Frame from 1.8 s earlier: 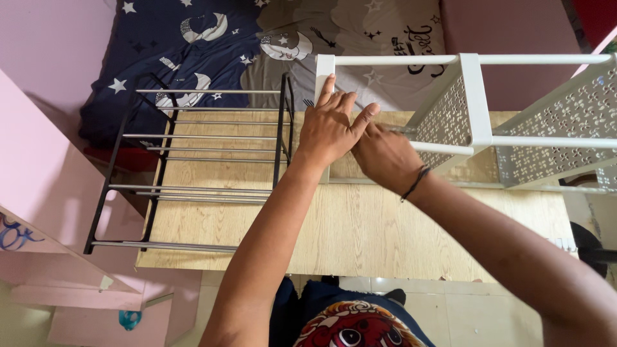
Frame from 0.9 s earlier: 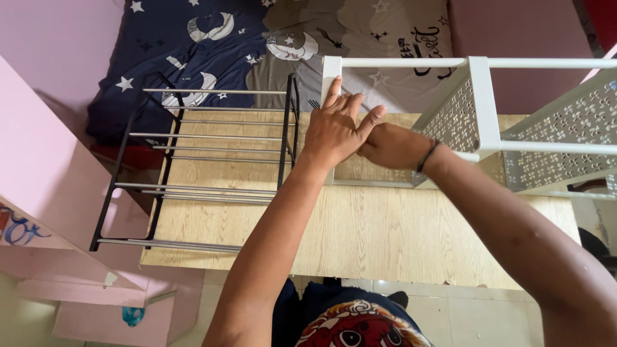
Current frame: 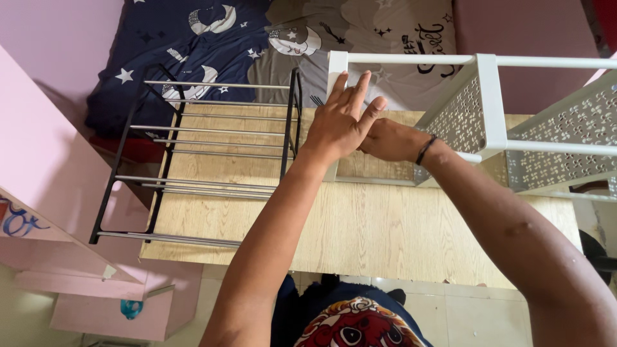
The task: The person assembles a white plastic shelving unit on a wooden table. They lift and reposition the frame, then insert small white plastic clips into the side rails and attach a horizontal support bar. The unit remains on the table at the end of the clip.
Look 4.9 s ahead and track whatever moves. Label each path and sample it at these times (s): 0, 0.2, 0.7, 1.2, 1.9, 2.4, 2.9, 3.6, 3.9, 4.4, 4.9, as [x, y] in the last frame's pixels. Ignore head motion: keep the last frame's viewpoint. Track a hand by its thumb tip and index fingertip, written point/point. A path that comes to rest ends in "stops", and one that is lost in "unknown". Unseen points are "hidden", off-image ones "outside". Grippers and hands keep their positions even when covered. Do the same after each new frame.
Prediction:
short white support rod: [416, 148] [416, 148] [417, 146] [414, 150] [413, 157] [401, 196] [423, 241] [442, 251] [448, 237] [464, 215] [463, 215]
left hand: [381, 105]/[364, 71] [377, 100]/[362, 69] [373, 88]/[343, 70] [360, 90]/[348, 67] [362, 92]/[347, 70] [360, 95]/[348, 69] [365, 213]/[367, 199] [383, 250]/[384, 242] [392, 238]/[391, 231] [410, 219]/[409, 213] [410, 220]/[407, 210]
right hand: [355, 138]/[359, 145] [356, 139]/[361, 146] [350, 146]/[359, 136] [351, 136]/[360, 144] [355, 143]/[357, 148] [362, 195]/[349, 182] [380, 245]/[374, 231] [405, 255]/[401, 245] [431, 243]/[426, 234] [450, 222]/[446, 213] [448, 221]/[445, 209]

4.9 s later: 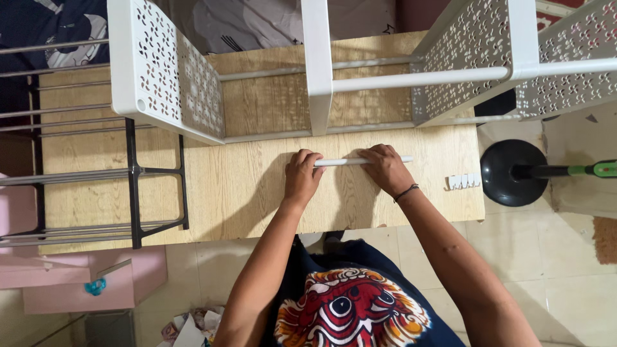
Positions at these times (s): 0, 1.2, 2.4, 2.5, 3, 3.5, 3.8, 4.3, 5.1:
left hand: [325, 169]/[320, 158] [317, 185]/[315, 162] [321, 188]/[305, 167] [322, 190]/[306, 168] [322, 200]/[307, 175] [315, 209]/[306, 180] [308, 213]/[307, 183] [302, 213]/[305, 184] [272, 173]/[276, 166]
right hand: [365, 165]/[362, 153] [360, 183]/[373, 151] [364, 206]/[368, 179] [363, 206]/[368, 178] [363, 207]/[367, 178] [363, 207]/[369, 179] [364, 210]/[372, 182] [362, 209]/[373, 182] [333, 200]/[342, 188]

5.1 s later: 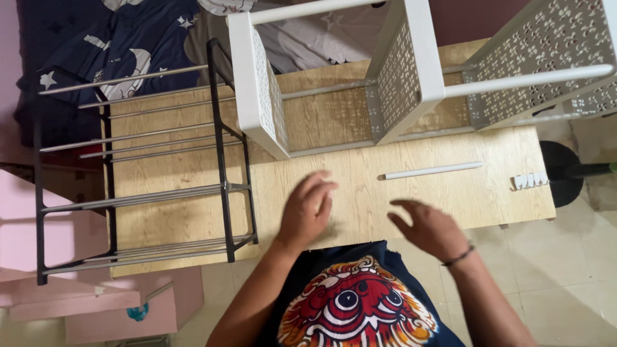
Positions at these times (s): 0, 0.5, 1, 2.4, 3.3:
white plastic shelving unit: [429, 77] [429, 66] [425, 65] [428, 71] [428, 73]
left hand: [330, 195]/[334, 188] [275, 64]/[220, 43] [263, 105]/[249, 91] [295, 161]/[268, 151] [307, 213]/[292, 191]
right hand: [389, 216]/[393, 202] [409, 60]/[441, 28] [419, 77]/[437, 72] [382, 149]/[410, 132] [377, 207]/[383, 185]

